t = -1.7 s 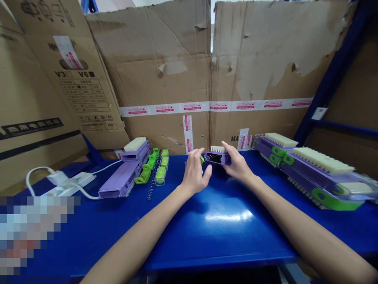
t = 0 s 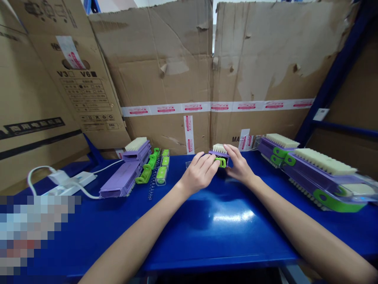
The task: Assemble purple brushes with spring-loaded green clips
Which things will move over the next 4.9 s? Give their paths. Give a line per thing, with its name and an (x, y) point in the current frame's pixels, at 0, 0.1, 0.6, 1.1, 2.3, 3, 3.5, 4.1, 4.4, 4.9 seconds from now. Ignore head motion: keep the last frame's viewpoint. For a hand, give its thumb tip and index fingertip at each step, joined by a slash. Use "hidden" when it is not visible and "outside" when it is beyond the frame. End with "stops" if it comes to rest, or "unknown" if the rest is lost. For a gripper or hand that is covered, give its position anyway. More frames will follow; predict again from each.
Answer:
left hand: (215, 171)/(221, 163) (215, 171)/(222, 165) (214, 169)/(219, 162) (213, 168)/(219, 160) (212, 167)/(217, 160) (213, 169)/(220, 162) (212, 166)/(217, 158) (211, 168)/(214, 162) (212, 169)/(213, 165) (211, 168)/(214, 161)

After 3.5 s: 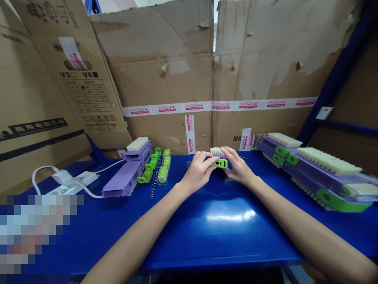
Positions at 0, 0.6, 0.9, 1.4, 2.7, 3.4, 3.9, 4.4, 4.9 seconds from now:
left hand: (214, 165)/(219, 158) (213, 167)/(216, 161) (213, 168)/(215, 165) (212, 167)/(216, 161) stops

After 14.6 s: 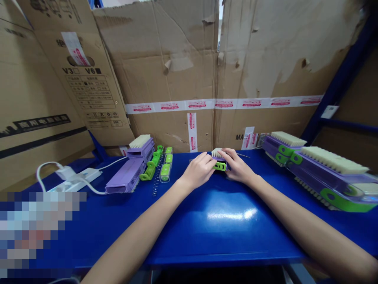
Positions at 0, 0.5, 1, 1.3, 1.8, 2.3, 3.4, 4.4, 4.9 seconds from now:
green plastic clip insert: (219, 166) (219, 166) (220, 164) (221, 163) (223, 159) (223, 162) (219, 161) (216, 154) (214, 155)
white sponge head with green base: hidden hidden hidden hidden hidden hidden (201, 167) (200, 149) (201, 151)
left hand: (214, 167)/(216, 165) (215, 167)/(216, 165) (214, 166)/(215, 167) (218, 170)/(217, 168) (216, 169)/(219, 159) (213, 169)/(216, 166) (207, 170)/(197, 156) (201, 149)/(196, 144) (202, 152)/(199, 146)
right hand: (228, 166)/(218, 151) (228, 166)/(218, 152) (226, 165)/(219, 151) (224, 165)/(219, 150) (224, 163)/(224, 147) (226, 164)/(223, 149) (226, 163)/(220, 149) (222, 160)/(221, 141) (221, 161)/(221, 140)

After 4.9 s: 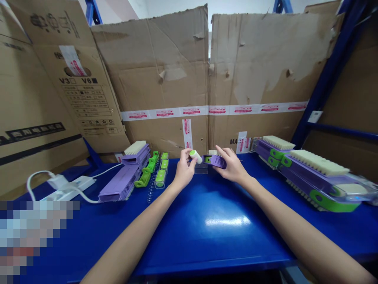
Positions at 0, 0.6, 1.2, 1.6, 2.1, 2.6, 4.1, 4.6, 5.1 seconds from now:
purple brush body with white bristles: (216, 160) (217, 166) (216, 169) (217, 169) (219, 169) (215, 168) (215, 169) (215, 164) (222, 154)
white sponge head with green base: (196, 156) (192, 157) (200, 166) (200, 165) (199, 165) (198, 164) (200, 168) (204, 159) (215, 147)
left hand: (196, 158)/(193, 152) (191, 153)/(191, 151) (203, 165)/(202, 158) (203, 162)/(200, 157) (202, 163)/(200, 155) (207, 167)/(198, 156) (208, 169)/(208, 163) (189, 149)/(190, 149) (199, 173)/(195, 163)
right hand: (215, 165)/(214, 146) (215, 165)/(214, 150) (215, 168)/(212, 157) (215, 166)/(213, 158) (217, 162)/(214, 159) (213, 170)/(215, 154) (213, 176)/(210, 156) (213, 170)/(213, 150) (215, 162)/(227, 142)

